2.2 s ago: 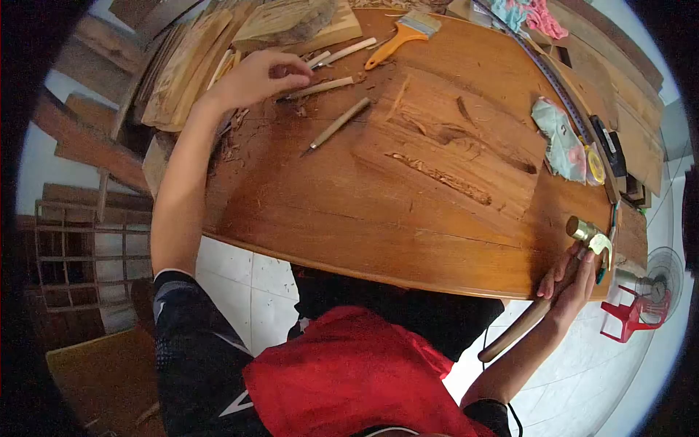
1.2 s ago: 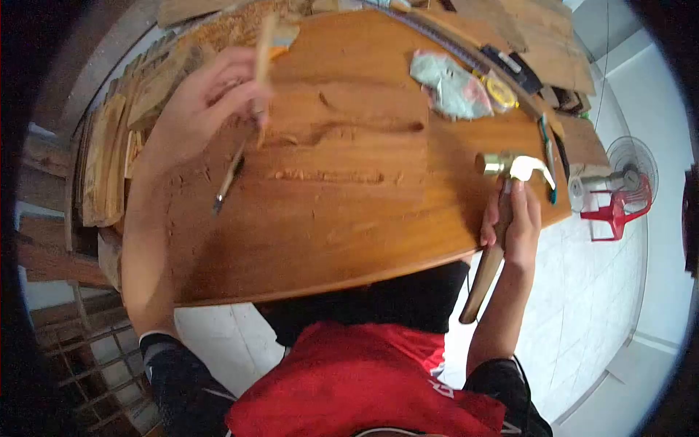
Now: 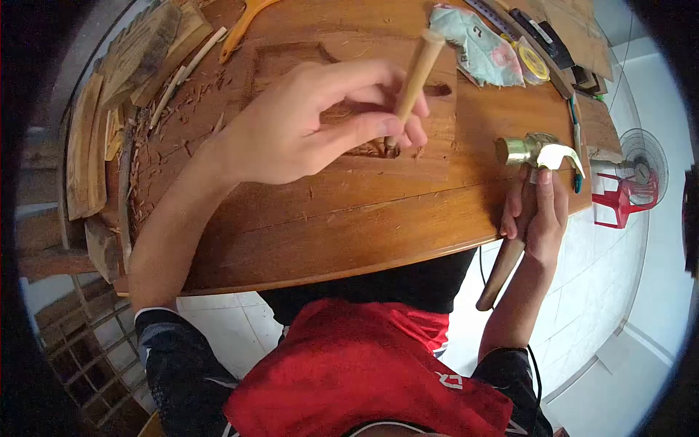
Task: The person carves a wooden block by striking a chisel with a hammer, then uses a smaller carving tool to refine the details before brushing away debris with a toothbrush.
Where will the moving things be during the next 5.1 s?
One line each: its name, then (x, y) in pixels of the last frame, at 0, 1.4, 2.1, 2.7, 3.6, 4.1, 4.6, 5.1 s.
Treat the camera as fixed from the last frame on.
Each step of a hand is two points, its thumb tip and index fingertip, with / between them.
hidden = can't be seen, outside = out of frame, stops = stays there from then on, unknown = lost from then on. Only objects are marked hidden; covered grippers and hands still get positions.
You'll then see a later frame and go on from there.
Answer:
claw hammer with wooden handle: (525, 213) (541, 213) (626, 184) (604, 209) (578, 226) (628, 210) (633, 194) (607, 180)
small chisel with light wooden handle: (413, 90) (496, 93) (500, 100) (500, 117) (444, 52) (459, 74) (483, 87) (490, 88)
left hand: (395, 126)/(418, 110) (478, 107)/(484, 97) (475, 110)/(484, 98) (483, 127)/(488, 118) (435, 76)/(449, 63) (440, 100)/(452, 97) (453, 103)/(467, 88) (463, 100)/(473, 81)
right hand: (550, 167)/(520, 180) (561, 164)/(534, 177) (654, 116)/(622, 114) (632, 148)/(605, 154) (602, 167)/(575, 173) (663, 158)/(626, 144) (648, 123)/(619, 126) (618, 108)/(594, 127)

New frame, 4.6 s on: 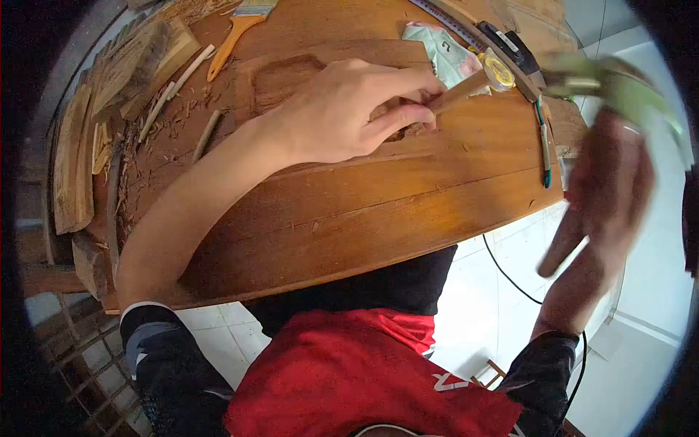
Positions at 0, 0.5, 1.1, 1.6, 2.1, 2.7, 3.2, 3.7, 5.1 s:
claw hammer with wooden handle: (590, 175) (565, 168) (542, 202) (535, 205) (513, 225) (528, 224) (565, 212) (559, 199) (535, 215)
small chisel with light wooden handle: (448, 98) (456, 98) (462, 126) (457, 128) (458, 131) (451, 103) (436, 101) (440, 115) (454, 120)
left hand: (421, 115)/(434, 101) (431, 112)/(439, 93) (444, 126)/(443, 114) (448, 128)/(446, 110) (443, 128)/(438, 115) (429, 114)/(430, 101) (407, 119)/(415, 102) (409, 126)/(423, 106) (438, 121)/(437, 105)
right hand: (597, 110)/(572, 119) (569, 103)/(550, 123) (558, 132)/(537, 145) (552, 135)/(530, 152) (543, 168)/(513, 175) (562, 164)/(531, 168) (599, 154)/(563, 157) (587, 164)/(575, 151) (569, 143)/(540, 153)

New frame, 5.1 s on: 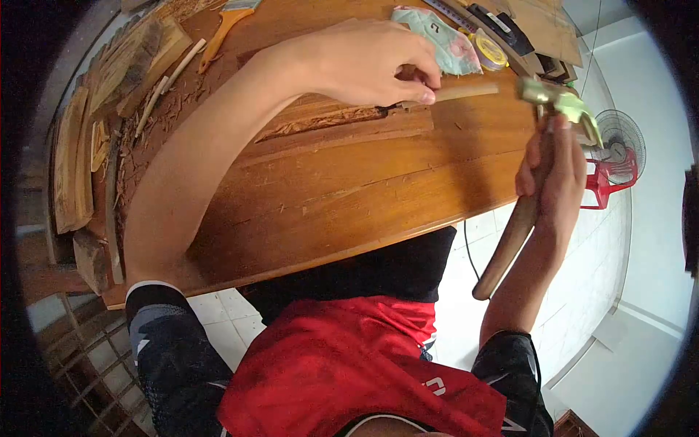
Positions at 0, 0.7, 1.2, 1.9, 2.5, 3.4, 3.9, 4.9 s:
claw hammer with wooden handle: (533, 191) (521, 190) (508, 195) (504, 190) (507, 190) (507, 188) (503, 186) (142, 53)
small chisel with light wooden handle: (442, 95) (432, 94) (418, 95) (341, 115) (333, 124) (304, 113) (305, 66) (280, 90)
left hand: (426, 97)/(425, 81) (414, 96)/(427, 81) (407, 101)/(411, 85) (326, 118)/(341, 108) (322, 128)/(333, 120) (295, 113)/(298, 96) (277, 106)/(285, 75) (309, 108)/(291, 96)
right hand: (564, 115)/(534, 127) (549, 112)/(524, 125) (516, 118)/(497, 139) (530, 118)/(504, 133) (530, 125)/(506, 140) (531, 127)/(505, 138) (532, 129)/(503, 134) outside

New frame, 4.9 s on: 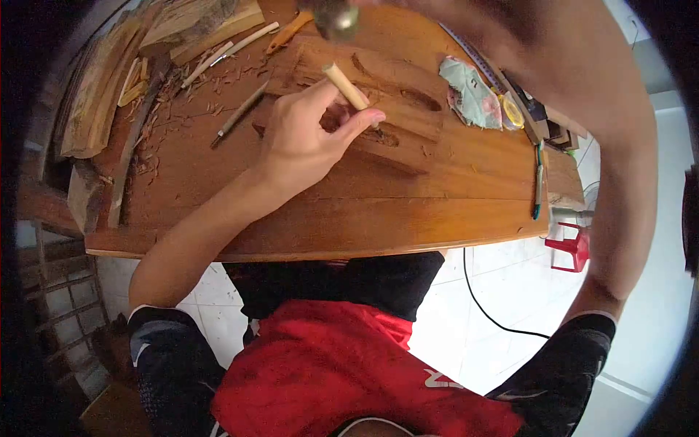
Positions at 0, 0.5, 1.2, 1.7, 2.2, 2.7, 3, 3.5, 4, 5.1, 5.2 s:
claw hammer with wooden handle: (333, 16) (218, 18) (239, 40) (393, 17) (508, 146) (504, 123) outside (191, 53) (188, 63) (217, 69) (247, 70)
small chisel with light wooden handle: (353, 96) (345, 95) (339, 108) (344, 99) (333, 87) (330, 102) (328, 103) (327, 105) (331, 106) (353, 105) (355, 106)
left hand: (372, 119)/(359, 104) (372, 119)/(351, 108) (366, 128)/(339, 122) (359, 113)/(358, 106) (352, 105)/(343, 93) (361, 119)/(339, 120) (361, 116)/(330, 126) (361, 118)/(327, 132) (364, 119)/(326, 133) (381, 126)/(348, 134) (383, 127)/(351, 136)
right hand: outside outside (336, 17)/outside (365, 30)/(373, 11) (518, 83)/(502, 86) (495, 76)/(483, 77) outside (181, 56)/(196, 28) (190, 62)/(206, 32) (205, 58)/(222, 27) (212, 59)/(229, 27)

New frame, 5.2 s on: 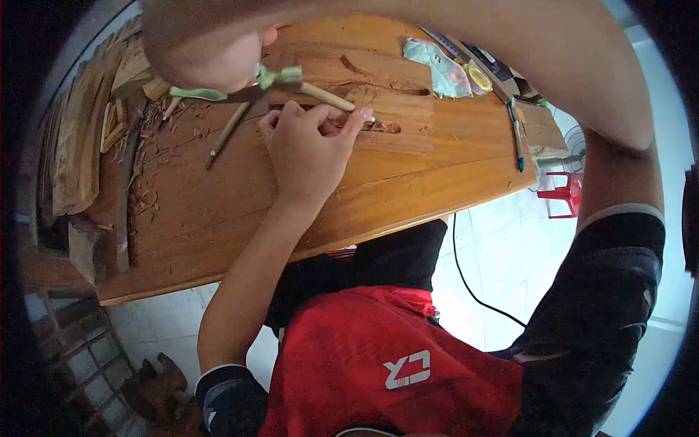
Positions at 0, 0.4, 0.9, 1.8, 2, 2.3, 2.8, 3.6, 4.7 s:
claw hammer with wooden handle: (238, 87) (265, 86) (497, 95) (477, 166) stops
small chisel with light wooden handle: (339, 103) (356, 96) (349, 108) (340, 117) (357, 118) (365, 121) (355, 121) (400, 124) (393, 154)
left hand: (369, 116)/(340, 130) (354, 101)/(330, 108) (343, 104)/(331, 89) (317, 115)/(329, 101) (335, 120)/(347, 106) (339, 123)/(350, 109) (332, 124)/(341, 112) (404, 138)/(378, 119) (367, 132)/(396, 120)
right hand: (204, 83)/(212, 50) (201, 75)/(209, 39) (504, 20)/(478, 28) (480, 116)/(462, 122) (480, 118)/(462, 123) (480, 120)/(462, 123) stops

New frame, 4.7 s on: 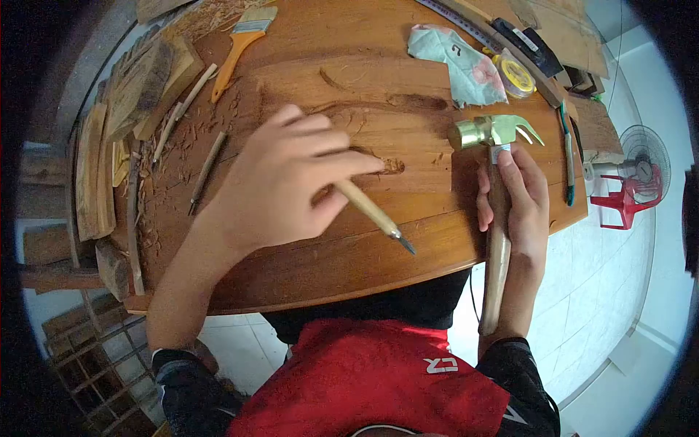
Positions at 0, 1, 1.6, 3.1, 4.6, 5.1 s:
claw hammer with wooden handle: (499, 213) (491, 200) (432, 202) (526, 162) stops
small chisel with light wooden handle: (371, 211) (195, 149) (194, 167) (182, 150) hidden hidden
teal and white toothbrush: (568, 153) (568, 153) (568, 153) (568, 153) (596, 103) (438, 163)
left hand: (338, 181)/(375, 162) (203, 161)/(177, 175) (196, 174)/(185, 183) (185, 160)/(189, 158) (239, 212)/(217, 135) (271, 209)/(262, 140)
right hand: (504, 150)/(486, 155) (459, 196)/(484, 173) (392, 209)/(406, 167) (476, 167)/(470, 126) (567, 116)/(569, 120) (475, 173)/(475, 152)

